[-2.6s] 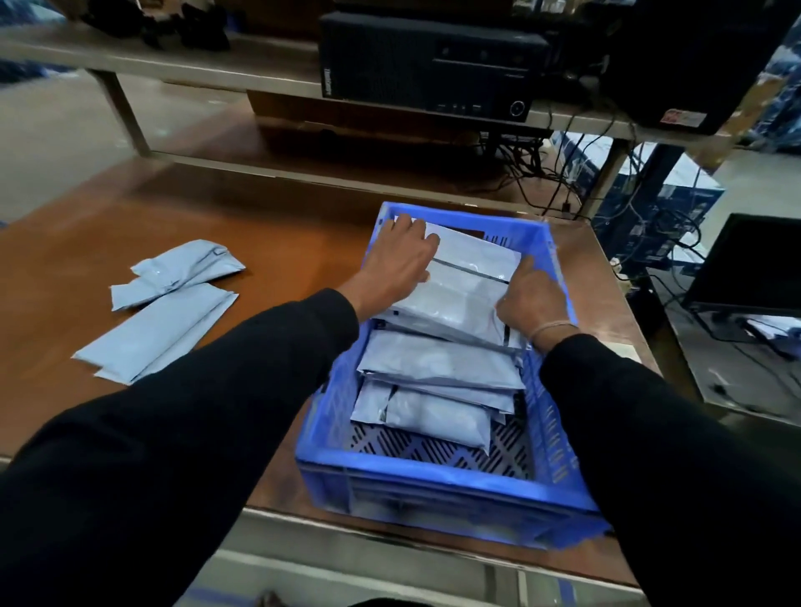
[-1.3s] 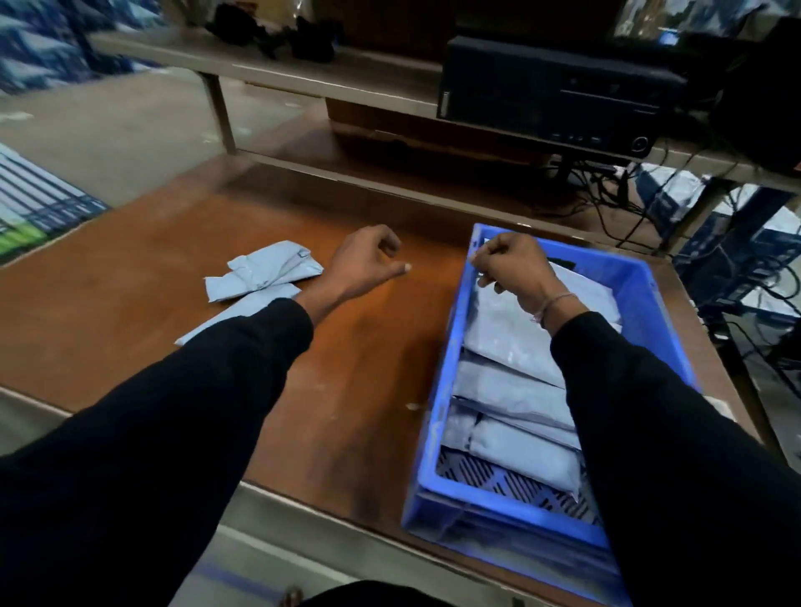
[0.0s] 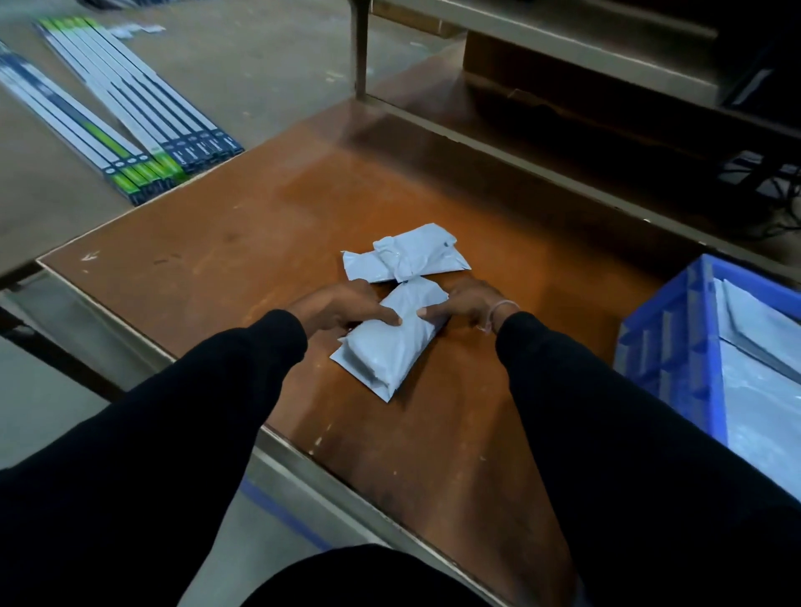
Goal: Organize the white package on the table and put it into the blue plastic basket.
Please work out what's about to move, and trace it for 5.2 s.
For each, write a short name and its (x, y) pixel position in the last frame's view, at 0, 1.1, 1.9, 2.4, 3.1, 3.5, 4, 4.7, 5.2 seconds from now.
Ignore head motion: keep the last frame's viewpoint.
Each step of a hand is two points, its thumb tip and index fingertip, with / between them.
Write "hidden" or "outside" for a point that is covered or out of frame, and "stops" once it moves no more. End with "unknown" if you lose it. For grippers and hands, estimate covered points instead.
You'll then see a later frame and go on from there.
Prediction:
long padded white package: (394, 332) (365, 257) (723, 282) (771, 345) (779, 326) (792, 336) (778, 322) stops
small crumpled white package: (414, 249) (467, 205) outside outside outside (757, 395) (769, 407) stops
wide flat white package: (363, 369) (363, 369) (363, 369) (363, 369) (363, 369) (363, 369) (363, 369) (363, 369) (380, 348)
left hand: (403, 318)/(376, 323) (363, 253)/(363, 263) (779, 283)/(758, 265) outside outside (794, 343)/(799, 310) (719, 315)/(723, 281) (418, 314)/(405, 298) (390, 323)/(378, 304)
right hand: (418, 311)/(435, 299) (471, 232)/(494, 214) outside outside outside outside (798, 374)/outside (452, 308)/(466, 311) (421, 317)/(439, 314)

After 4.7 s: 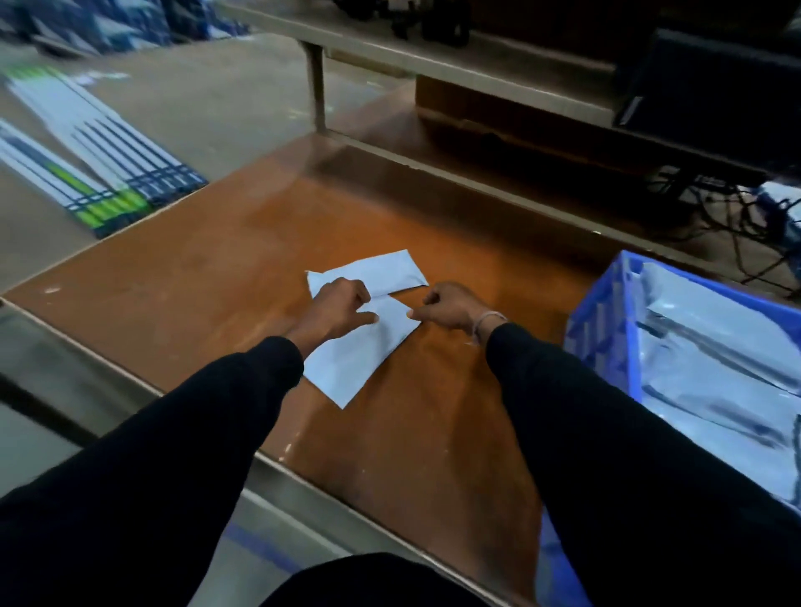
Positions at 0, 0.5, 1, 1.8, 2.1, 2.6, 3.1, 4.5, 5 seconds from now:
wide flat white package: (359, 350) (341, 352) (368, 302) (368, 283) (387, 265) (505, 244) (745, 347) (762, 354) (733, 390)
left hand: (378, 321)/(366, 307) (353, 332)/(340, 315) (358, 298)/(345, 288) (348, 271)/(313, 275) (356, 249)/(325, 243) (451, 228)/(419, 190) (667, 310)/(652, 261) (729, 321)/(699, 297) (727, 360)/(704, 312)
right hand: (408, 312)/(422, 315) (384, 325)/(401, 322) (418, 278)/(430, 275) (405, 279)/(411, 272) (425, 255)/(439, 258) (560, 248)/(591, 218) outside outside outside

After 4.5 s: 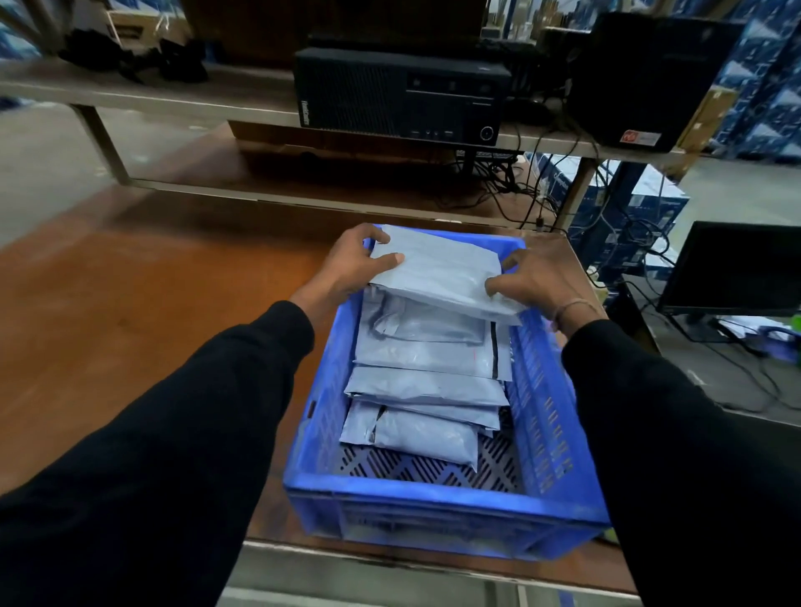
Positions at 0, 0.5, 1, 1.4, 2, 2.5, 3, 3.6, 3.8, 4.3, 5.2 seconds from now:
blue plastic basket: (438, 388) (438, 388) (438, 388) (438, 388) (438, 388) (438, 388) (438, 388) (438, 386) (437, 386) (429, 409) (676, 552)
wide flat white package: (441, 273) (430, 305) (444, 401) (432, 440) (426, 445) stops
left hand: (401, 255)/(387, 243) (391, 284)/(385, 253) (389, 387)/(399, 360) (372, 446)/(369, 406) (399, 413)/(394, 378) (418, 373)/(412, 331) (420, 331)/(419, 281) (354, 309)/(363, 281) (345, 304)/(358, 272) (315, 318)/(340, 280) (570, 396)/(601, 341)
right hand: (491, 289)/(506, 274) (483, 322)/(487, 295) (506, 412)/(514, 381) (493, 467)/(510, 421) (471, 431)/(489, 386) (445, 370)/(464, 336) (450, 342)/(474, 276) (524, 317)/(529, 279) (521, 319)/(531, 276) (545, 346)/(555, 295) outside

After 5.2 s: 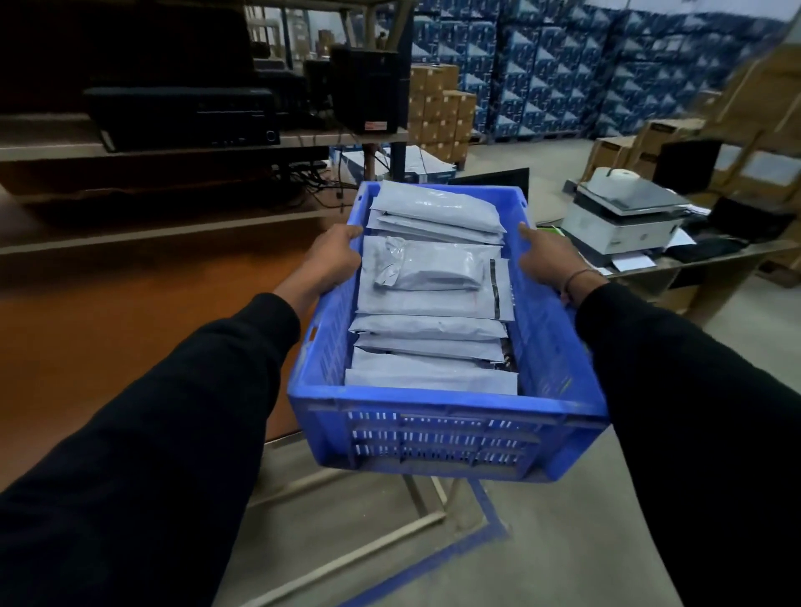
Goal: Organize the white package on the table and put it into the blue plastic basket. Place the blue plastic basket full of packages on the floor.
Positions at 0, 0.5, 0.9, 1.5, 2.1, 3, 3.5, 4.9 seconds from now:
blue plastic basket: (441, 332) (558, 337) (595, 351) (641, 410) (600, 507) (540, 605) outside (541, 600)
left hand: (345, 255)/(357, 227) (485, 259)/(492, 233) (531, 270)/(539, 250) (591, 319)/(604, 302) (584, 419)/(598, 411) (529, 525)/(548, 523) (522, 540)/(541, 537) (536, 460)/(539, 425)
right hand: (529, 257)/(526, 226) (655, 278)/(655, 244) (691, 298)/(698, 267) (751, 383)/(764, 354) (702, 509)/(729, 486) outside outside (620, 455)/(644, 415)

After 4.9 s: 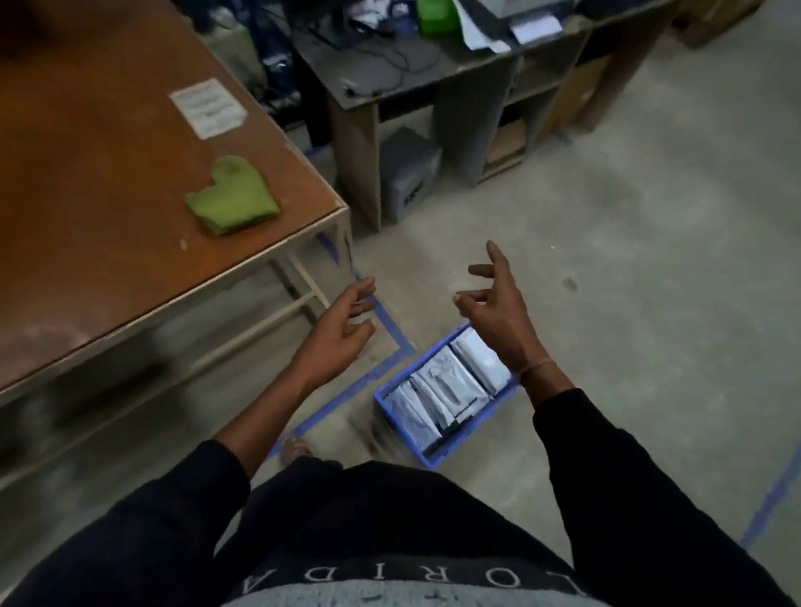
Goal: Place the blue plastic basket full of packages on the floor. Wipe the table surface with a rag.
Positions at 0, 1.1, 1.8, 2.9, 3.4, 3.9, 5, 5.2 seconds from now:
green rag: (233, 198) (204, 198) (223, 188) (170, 149) (156, 106) (93, 78) (144, 189) (82, 259)
left hand: (371, 322)/(373, 281) (104, 239)/(100, 218) (105, 231)/(103, 216) (30, 176)/(16, 179) (24, 167)/(9, 168) (24, 167)/(6, 163) (7, 190)/outside outside
right hand: (461, 296)/(491, 244) (226, 187)/(218, 186) (217, 195)/(218, 171) (165, 150)/(157, 127) (139, 106)/(147, 85) (84, 79)/(82, 61) (135, 194)/(142, 166) (89, 275)/(82, 238)

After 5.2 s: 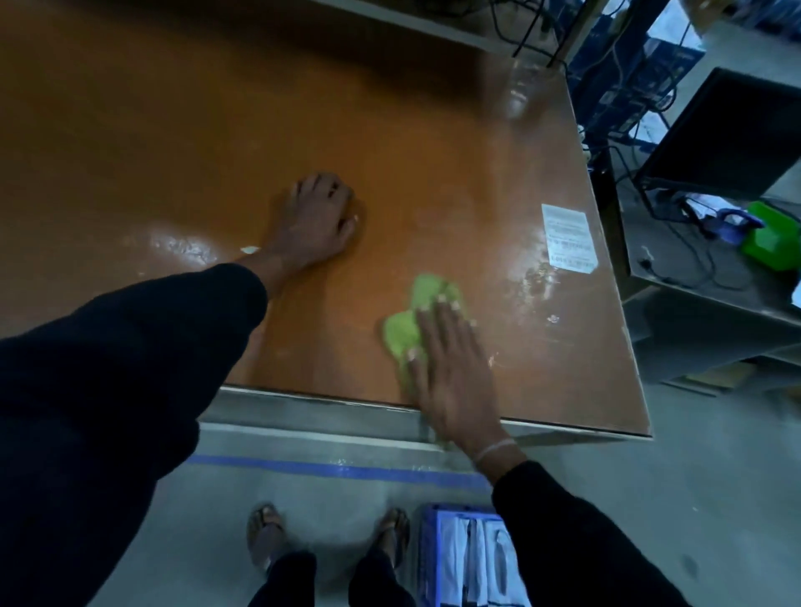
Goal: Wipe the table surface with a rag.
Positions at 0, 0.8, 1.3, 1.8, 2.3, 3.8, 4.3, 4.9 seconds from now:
green rag: (418, 325) (383, 244) (408, 179) (409, 127) (360, 151) (288, 261) (260, 214) (310, 150)
left hand: (353, 214)/(344, 197) (283, 191)/(271, 177) (286, 190)/(276, 173) (286, 189)/(277, 174) (286, 190)/(277, 171) (151, 177)/(147, 163) (153, 175)/(150, 162) (148, 145)/(139, 132)
right hand: (418, 349)/(430, 308) (378, 256)/(388, 225) (402, 182)/(415, 162) (392, 126)/(411, 113) (359, 159)/(361, 137) (274, 273)/(302, 240) (247, 225)/(269, 195) (292, 153)/(317, 135)

